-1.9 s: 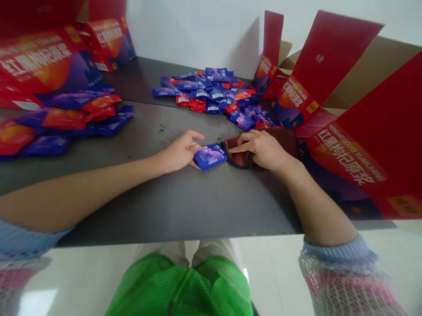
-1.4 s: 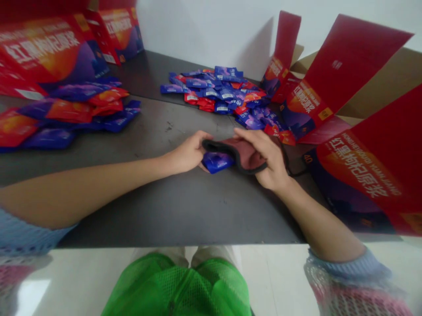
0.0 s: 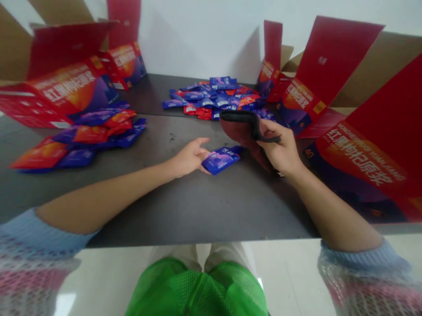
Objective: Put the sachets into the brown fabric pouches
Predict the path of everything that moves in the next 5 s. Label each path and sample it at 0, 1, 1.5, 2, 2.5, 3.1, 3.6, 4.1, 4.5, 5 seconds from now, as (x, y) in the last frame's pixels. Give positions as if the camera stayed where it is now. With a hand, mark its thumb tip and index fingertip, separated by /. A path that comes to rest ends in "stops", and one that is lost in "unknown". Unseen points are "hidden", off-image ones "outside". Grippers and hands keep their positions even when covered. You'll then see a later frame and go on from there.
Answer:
brown fabric pouch with black trim: (251, 137) (258, 144) (240, 157) (261, 146) (248, 149) (245, 161) (256, 144) (243, 157) (244, 151) (255, 132)
blue sachet: (221, 160) (221, 161) (221, 160) (222, 160) (218, 173) (213, 162) (219, 163) (217, 167) (216, 171) (221, 161)
left hand: (210, 156)/(210, 140) (209, 155)/(213, 143) (208, 156)/(212, 143) (211, 158)/(211, 144) (209, 163)/(208, 140) (210, 160)/(207, 144) (212, 160)/(210, 143) (213, 161)/(211, 145) (217, 164)/(217, 149) (208, 158)/(209, 147)
right hand: (254, 135)/(241, 127) (262, 149)/(238, 145) (237, 174)/(207, 160) (261, 146)/(246, 132) (244, 159)/(220, 157) (246, 170)/(224, 174) (255, 142)/(247, 142) (229, 173)/(208, 165) (237, 166)/(215, 156) (256, 132)/(256, 140)

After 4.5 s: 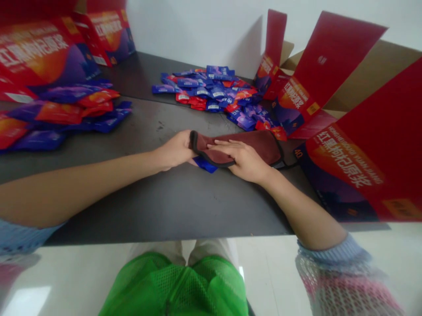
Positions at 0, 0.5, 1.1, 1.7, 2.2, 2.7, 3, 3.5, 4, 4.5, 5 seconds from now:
brown fabric pouch with black trim: (237, 147) (250, 128) (235, 148) (253, 133) (244, 154) (250, 151) (256, 135) (241, 157) (249, 146) (240, 153) (241, 158)
blue sachet: (206, 165) (213, 156) (207, 164) (214, 155) (208, 167) (212, 151) (214, 155) (213, 157) (213, 159) (210, 156) (207, 153)
left hand: (209, 158)/(209, 142) (199, 151)/(201, 140) (203, 159)/(202, 140) (202, 158)/(202, 141) (200, 160)/(204, 140) (203, 159)/(204, 142) (206, 159)/(209, 151) (200, 162)/(211, 154) (207, 159)/(209, 151) (202, 161)/(211, 152) (204, 158)/(210, 149)
right hand: (229, 162)/(207, 150) (251, 128)/(250, 137) (217, 163)/(206, 146) (250, 132)/(246, 119) (221, 162)/(206, 151) (233, 168)/(223, 168) (259, 132)/(248, 120) (225, 174)/(199, 164) (238, 146)/(234, 138) (228, 171)/(204, 164) (228, 190)/(216, 187)

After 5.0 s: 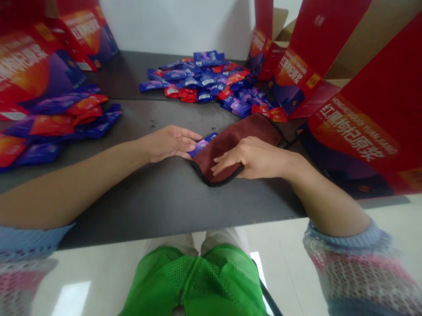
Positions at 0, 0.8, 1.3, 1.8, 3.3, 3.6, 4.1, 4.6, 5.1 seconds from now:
brown fabric pouch with black trim: (236, 146) (237, 127) (239, 132) (231, 141) (226, 137) (215, 145) (226, 143) (232, 134) (221, 146)
blue sachet: (202, 146) (209, 148) (205, 160) (206, 159) (197, 158) (193, 165) (196, 164) (207, 159) (201, 160)
left hand: (199, 150)/(205, 141) (200, 151)/(202, 135) (201, 157)/(203, 149) (200, 156)/(203, 151) (194, 155)/(205, 145) (191, 158)/(201, 149) (196, 158)/(202, 150) (197, 158)/(204, 151) (192, 155)/(201, 149)
right hand: (226, 180)/(213, 179) (224, 134)/(216, 124) (232, 152)/(203, 141) (235, 148)/(209, 135) (222, 155)/(198, 156) (217, 160)/(197, 164) (227, 158)/(209, 163) (229, 143)/(219, 132) (211, 179)/(187, 163)

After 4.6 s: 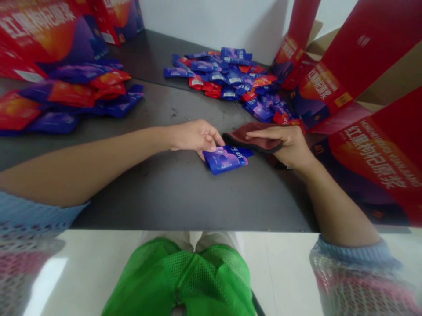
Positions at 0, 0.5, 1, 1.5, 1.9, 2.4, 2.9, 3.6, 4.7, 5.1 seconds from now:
brown fabric pouch with black trim: (258, 139) (248, 149) (257, 149) (278, 143) (249, 151) (262, 145) (277, 141) (255, 151) (256, 153) (280, 149)
blue sachet: (226, 159) (218, 158) (212, 158) (226, 157) (220, 164) (216, 161) (226, 156) hidden (213, 172) (224, 157)
left hand: (216, 156)/(222, 149) (211, 153)/(221, 148) (218, 155)/(223, 147) (219, 157)/(222, 148) (216, 153)/(222, 135) (219, 152)/(222, 144) (219, 155)/(222, 145) unknown
right hand: (252, 147)/(246, 134) (230, 180)/(212, 160) (245, 165)/(220, 172) (270, 142)/(257, 141) (230, 161)/(223, 141) (232, 159)/(226, 150) (257, 136)/(254, 135) (222, 162)/(207, 165) (229, 160)/(212, 155) (246, 141)/(241, 142)

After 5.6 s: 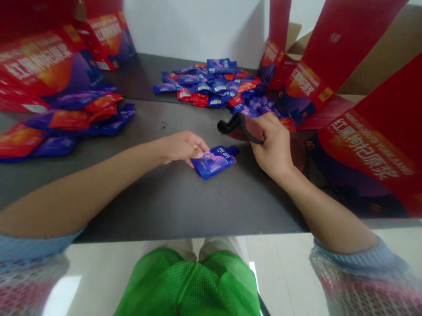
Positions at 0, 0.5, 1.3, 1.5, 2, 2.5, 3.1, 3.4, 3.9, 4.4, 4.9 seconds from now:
brown fabric pouch with black trim: (257, 133) (241, 158) (265, 142) (256, 136) (251, 144) (259, 143) (249, 157) (269, 144) (264, 129) (242, 152) (237, 147)
blue sachet: (214, 162) (214, 161) (214, 160) (215, 161) (208, 165) (211, 159) (207, 153) (190, 127) (215, 149) (196, 162) (192, 163)
left hand: (206, 161)/(210, 156) (203, 160)/(208, 156) (206, 160)/(209, 155) (207, 159)/(211, 154) (206, 161)/(211, 154) (208, 156)/(210, 149) (204, 153)/(201, 140) (189, 132)/(187, 130) (209, 164)/(209, 166) (209, 191)/(213, 186) (217, 189)/(213, 182)
right hand: (250, 134)/(238, 129) (219, 176)/(194, 169) (242, 147)/(235, 146) (244, 140)/(232, 127) (239, 155)/(214, 154) (247, 158)/(223, 143) (243, 174)/(216, 177) (257, 152)/(237, 141) (260, 121)/(254, 114) (226, 167)/(201, 151) (223, 172)/(202, 159)

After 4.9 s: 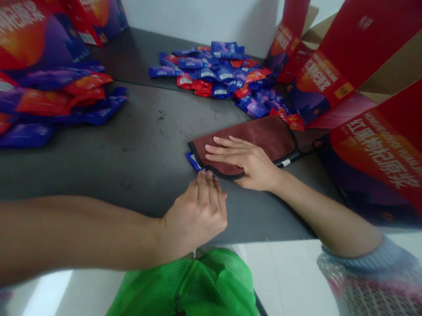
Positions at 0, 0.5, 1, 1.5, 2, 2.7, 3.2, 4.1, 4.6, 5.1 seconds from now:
brown fabric pouch with black trim: (244, 146) (265, 138) (232, 148) (257, 136) (235, 150) (266, 136) (245, 151) (268, 136) (224, 151) (252, 135)
blue sachet: (193, 162) (209, 154) (206, 154) (204, 155) (198, 158) (206, 152) (198, 160) (202, 151) (205, 135) (199, 156)
left hand: (221, 192)/(216, 183) (224, 192)/(216, 180) (220, 187)/(216, 193) (227, 185)/(218, 176) (227, 184)/(217, 185) (225, 186)/(217, 175) (229, 186)/(218, 178) (228, 186)/(219, 178) (222, 188)/(219, 188) (228, 187)/(218, 178)
right hand: (226, 173)/(205, 157) (244, 154)/(224, 135) (216, 177)/(189, 167) (236, 152)/(233, 154) (228, 163)/(215, 166) (244, 130)/(244, 137) (214, 156)/(204, 146) (245, 132)/(249, 142) (212, 184)/(186, 165) (226, 156)/(215, 136)

